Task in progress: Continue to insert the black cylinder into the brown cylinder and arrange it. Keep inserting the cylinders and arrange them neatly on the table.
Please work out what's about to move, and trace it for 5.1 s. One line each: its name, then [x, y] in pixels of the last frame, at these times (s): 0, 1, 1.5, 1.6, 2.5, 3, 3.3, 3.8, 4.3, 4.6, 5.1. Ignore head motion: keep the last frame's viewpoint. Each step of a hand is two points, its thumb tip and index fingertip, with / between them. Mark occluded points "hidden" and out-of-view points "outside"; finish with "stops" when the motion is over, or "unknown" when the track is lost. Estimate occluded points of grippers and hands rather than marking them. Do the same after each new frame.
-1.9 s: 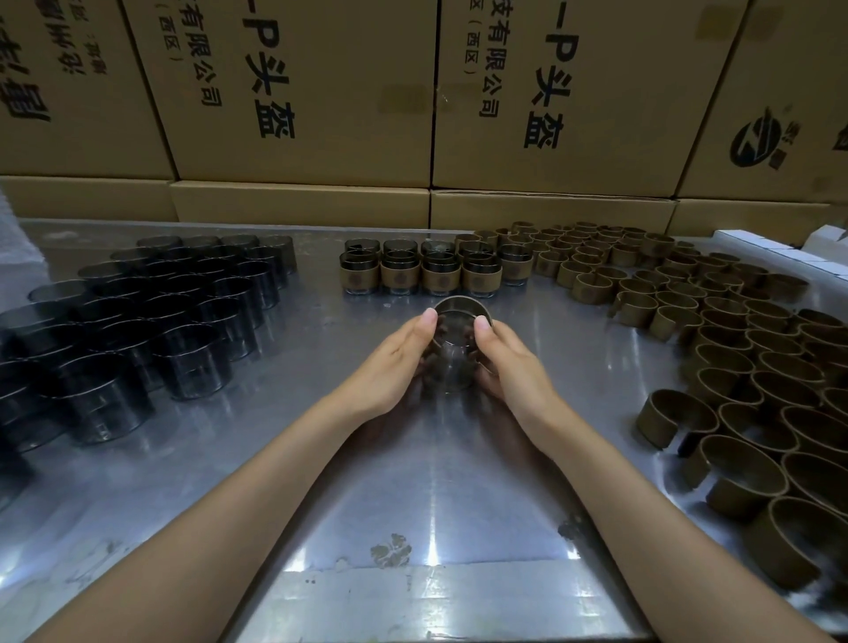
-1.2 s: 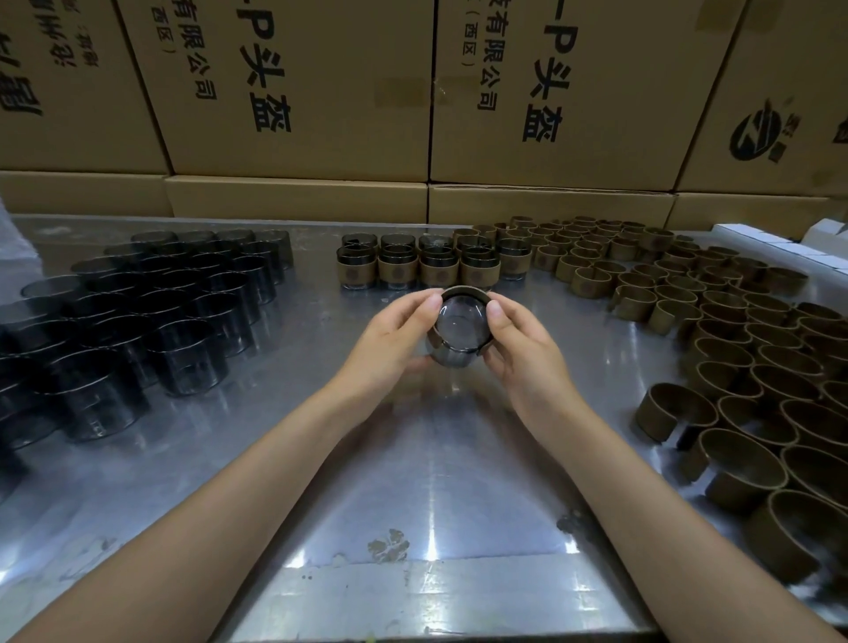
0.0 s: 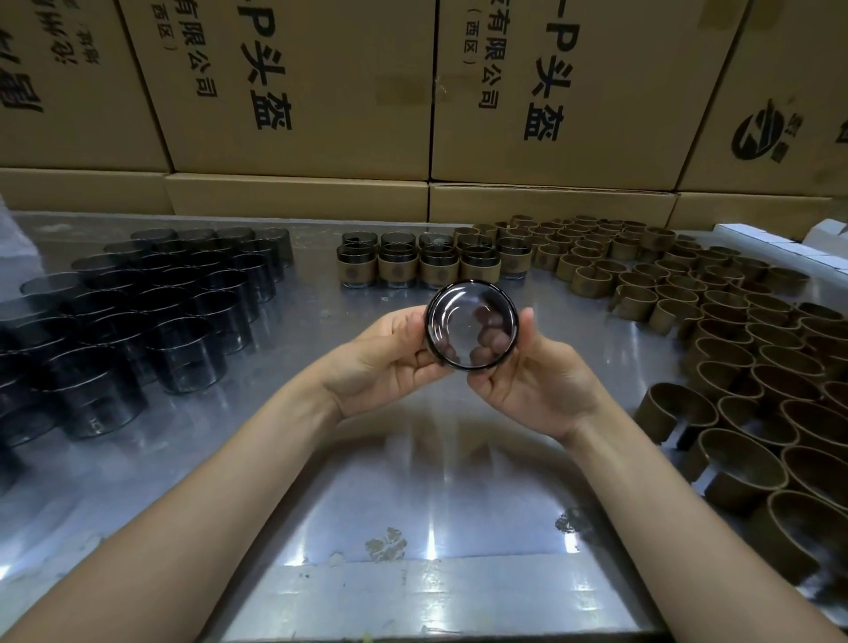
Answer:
black translucent cylinder: [472, 325] [483, 348] [527, 285] [527, 281] [522, 263] stops
brown cylinder sleeve: [472, 327] [483, 362] [525, 299] [524, 295] [521, 277] stops
black translucent cylinder: [187, 354] [187, 354] [187, 354] [187, 354] [187, 354] [187, 354] [187, 354] [187, 354] [303, 347] [367, 348] [442, 357]
left hand: [440, 324]/[483, 321] [465, 324]/[471, 328] [395, 289]/[382, 268] [390, 289]/[374, 262] [388, 290]/[366, 261] [387, 307]/[387, 284] [377, 348]/[378, 324] [296, 327]/[243, 295] [390, 346]/[375, 309] [439, 359]/[433, 335] [448, 300]/[457, 281]
right hand: [519, 306]/[468, 316] [478, 308]/[502, 345] [510, 298]/[558, 276] [510, 294]/[555, 285] [509, 278]/[553, 278] [521, 314]/[542, 311] [510, 346]/[528, 340] [508, 354]/[528, 346] [506, 353]/[528, 345] [505, 352]/[527, 343] [418, 391]/[437, 356]

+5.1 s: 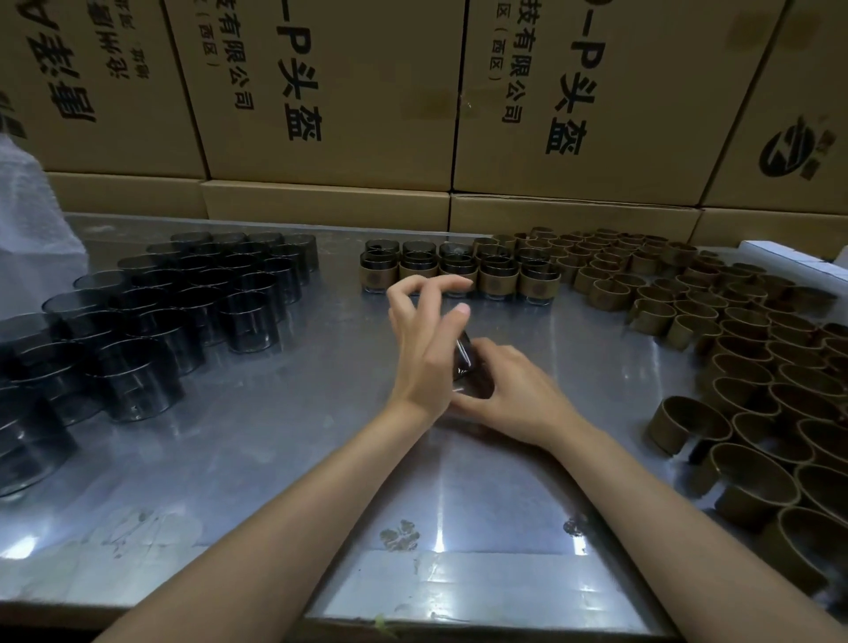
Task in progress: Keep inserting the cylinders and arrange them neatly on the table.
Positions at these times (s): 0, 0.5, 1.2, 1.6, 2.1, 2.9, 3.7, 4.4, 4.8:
black translucent cylinder: [460, 361] [481, 338] [495, 350] [491, 355] [490, 372] [480, 370] [477, 365] [488, 344] [485, 346]
brown cylinder sleeve: [688, 427] [688, 427] [688, 427] [626, 388] [557, 345] [492, 337] [486, 330] [493, 310] [491, 311]
left hand: [467, 307]/[476, 289] [456, 321]/[471, 312] [482, 354]/[470, 322] [505, 371]/[497, 325] [505, 351]/[496, 342] [480, 321]/[497, 320] [468, 316]/[477, 317] [472, 298]/[488, 317] [466, 294]/[486, 313]
right hand: [435, 393]/[454, 361] [471, 346]/[493, 302] [543, 348]/[596, 327] [521, 344]/[540, 310] [524, 341]/[556, 314] [474, 346]/[473, 314] [487, 331]/[473, 315] [506, 316]/[486, 311] [510, 316]/[485, 307]

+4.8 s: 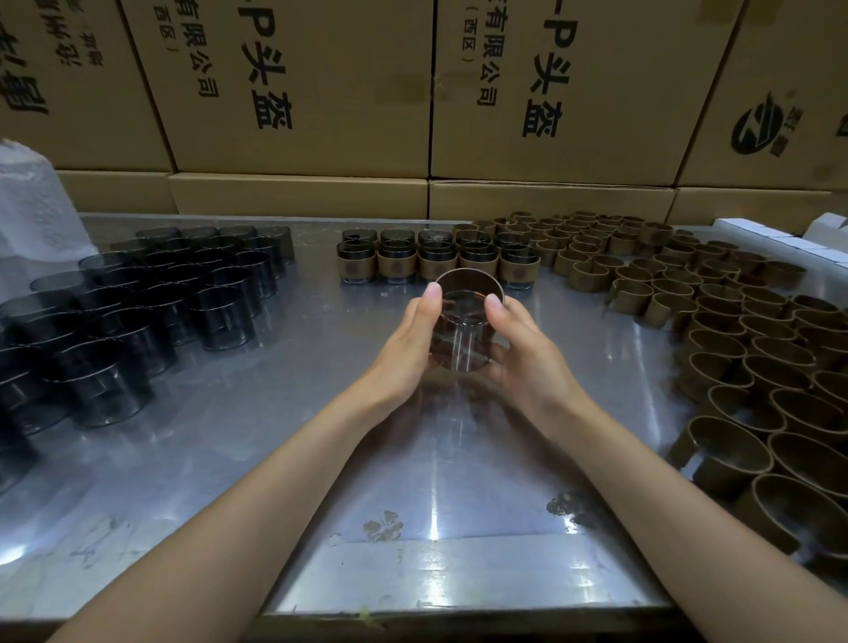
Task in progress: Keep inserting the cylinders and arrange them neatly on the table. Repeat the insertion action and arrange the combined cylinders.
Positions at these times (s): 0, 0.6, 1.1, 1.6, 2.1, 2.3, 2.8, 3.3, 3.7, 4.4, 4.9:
black translucent cylinder: [462, 331] [463, 324] [475, 312] [479, 325] [463, 358] [458, 361] [415, 320] [356, 275] [353, 269] stops
brown cylinder sleeve: [468, 296] [467, 303] [475, 304] [479, 328] [463, 375] [458, 378] [414, 335] [356, 288] stops
left hand: [442, 280]/[464, 299] [442, 294]/[446, 290] [450, 293]/[478, 306] [444, 320]/[495, 323] [454, 297]/[437, 353] [468, 320]/[441, 356] [435, 334]/[399, 291] [369, 286]/[333, 266] [363, 279]/[331, 259] [351, 333]/[341, 319] [255, 314]/[255, 290]
right hand: [487, 300]/[462, 293] [483, 302]/[450, 305] [504, 301]/[463, 302] [504, 320]/[462, 316] [494, 296]/[478, 344] [485, 301]/[471, 350] [482, 309]/[470, 324] [472, 318]/[464, 330] stops

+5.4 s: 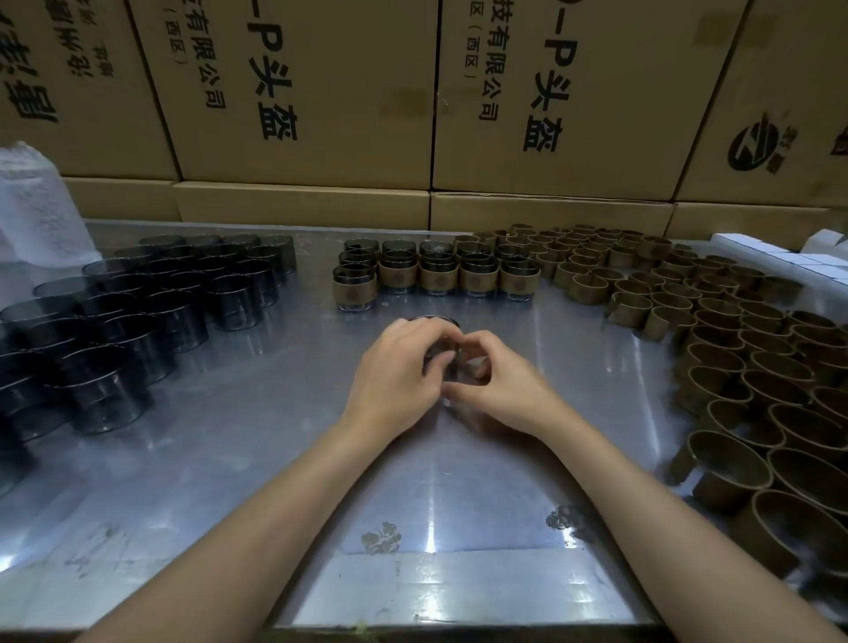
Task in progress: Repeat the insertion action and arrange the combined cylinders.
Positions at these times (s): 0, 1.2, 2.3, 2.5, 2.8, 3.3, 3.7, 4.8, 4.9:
black translucent cylinder: [445, 347] [479, 366] [479, 366] [479, 366] [479, 366] [479, 366] [475, 363] [464, 341] [465, 341]
brown cylinder sleeve: [712, 390] [712, 390] [534, 344] [527, 293] [457, 332] [474, 324] [475, 331] [470, 314] [470, 312]
left hand: [444, 351]/[460, 340] [416, 355]/[448, 350] [425, 354]/[449, 354] [431, 340]/[447, 336] [420, 277]/[455, 278] [464, 324]/[465, 296] [465, 329]/[466, 307] [451, 312]/[479, 308] [451, 310]/[476, 307]
right hand: [434, 384]/[450, 343] [529, 298]/[553, 287] [524, 350]/[532, 304] [515, 323]/[511, 290] [467, 362]/[455, 341] [503, 335]/[493, 335] [497, 341]/[487, 335] [479, 324]/[461, 314] [483, 321]/[468, 310]

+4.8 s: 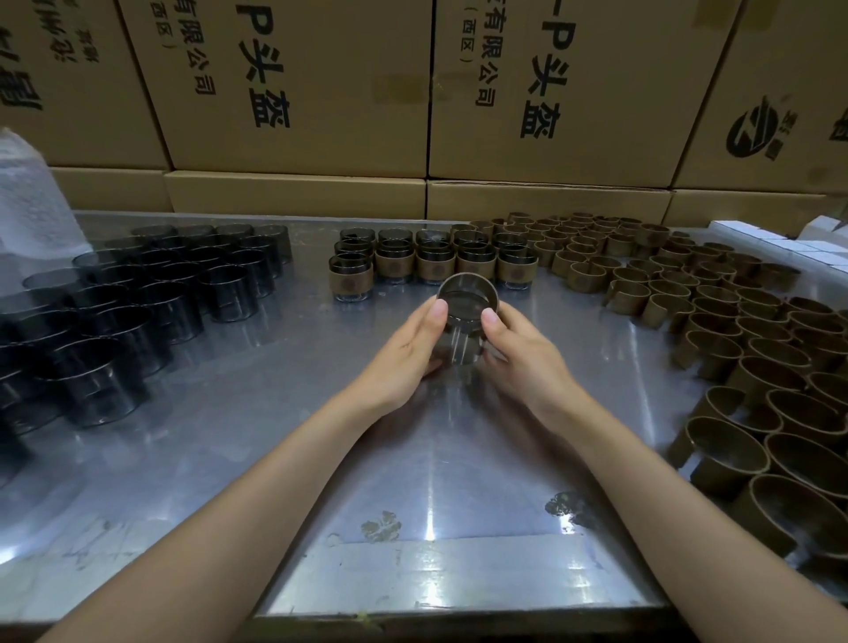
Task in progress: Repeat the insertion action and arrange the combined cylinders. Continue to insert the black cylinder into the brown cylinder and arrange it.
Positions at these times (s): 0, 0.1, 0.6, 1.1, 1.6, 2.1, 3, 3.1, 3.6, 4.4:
black translucent cylinder: [462, 330] [463, 329] [462, 322] [462, 318] [468, 306] [462, 309] [458, 357] [455, 353] [425, 317] [401, 267]
brown cylinder sleeve: [468, 302] [468, 300] [469, 295] [466, 301] [472, 286] [463, 313] [458, 375] [455, 374] [425, 334] [402, 283]
left hand: [449, 301]/[477, 297] [448, 298]/[474, 296] [439, 287]/[461, 291] [432, 286]/[453, 292] [442, 286]/[468, 312] [443, 293]/[472, 314] [450, 312]/[442, 349] [467, 341]/[436, 355] [436, 329]/[423, 301] [406, 290]/[382, 254]
right hand: [477, 313]/[459, 303] [481, 310]/[466, 299] [489, 305]/[477, 289] [491, 307]/[478, 288] [497, 295]/[456, 314] [496, 321]/[450, 319] [459, 325]/[466, 352] [459, 333]/[468, 358] [462, 325]/[459, 324] [452, 333]/[448, 339]

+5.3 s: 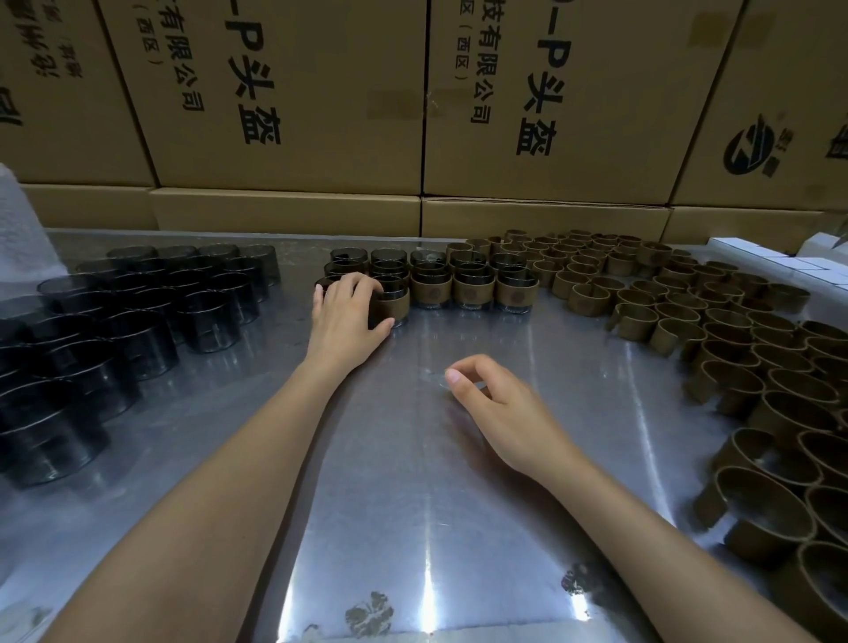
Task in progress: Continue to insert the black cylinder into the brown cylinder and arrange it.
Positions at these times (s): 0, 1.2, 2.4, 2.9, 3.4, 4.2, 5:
black translucent cylinder: [208, 321] [206, 330] [492, 381] [495, 386] [495, 387] [501, 395] [491, 406]
brown cylinder sleeve: [767, 460] [767, 460] [767, 460] [767, 460] [651, 403] [540, 356] [506, 364]
left hand: [389, 315]/[377, 285] [272, 323]/[255, 320] [445, 370]/[467, 358] [441, 367]/[464, 357] [443, 367]/[466, 357] [483, 335]/[489, 321] [493, 333]/[499, 337]
right hand: [448, 369]/[444, 374] [472, 359]/[461, 361] [457, 379]/[483, 337] [600, 383]/[646, 371] [533, 365]/[538, 346] [509, 376]/[521, 310] [473, 373]/[483, 313]

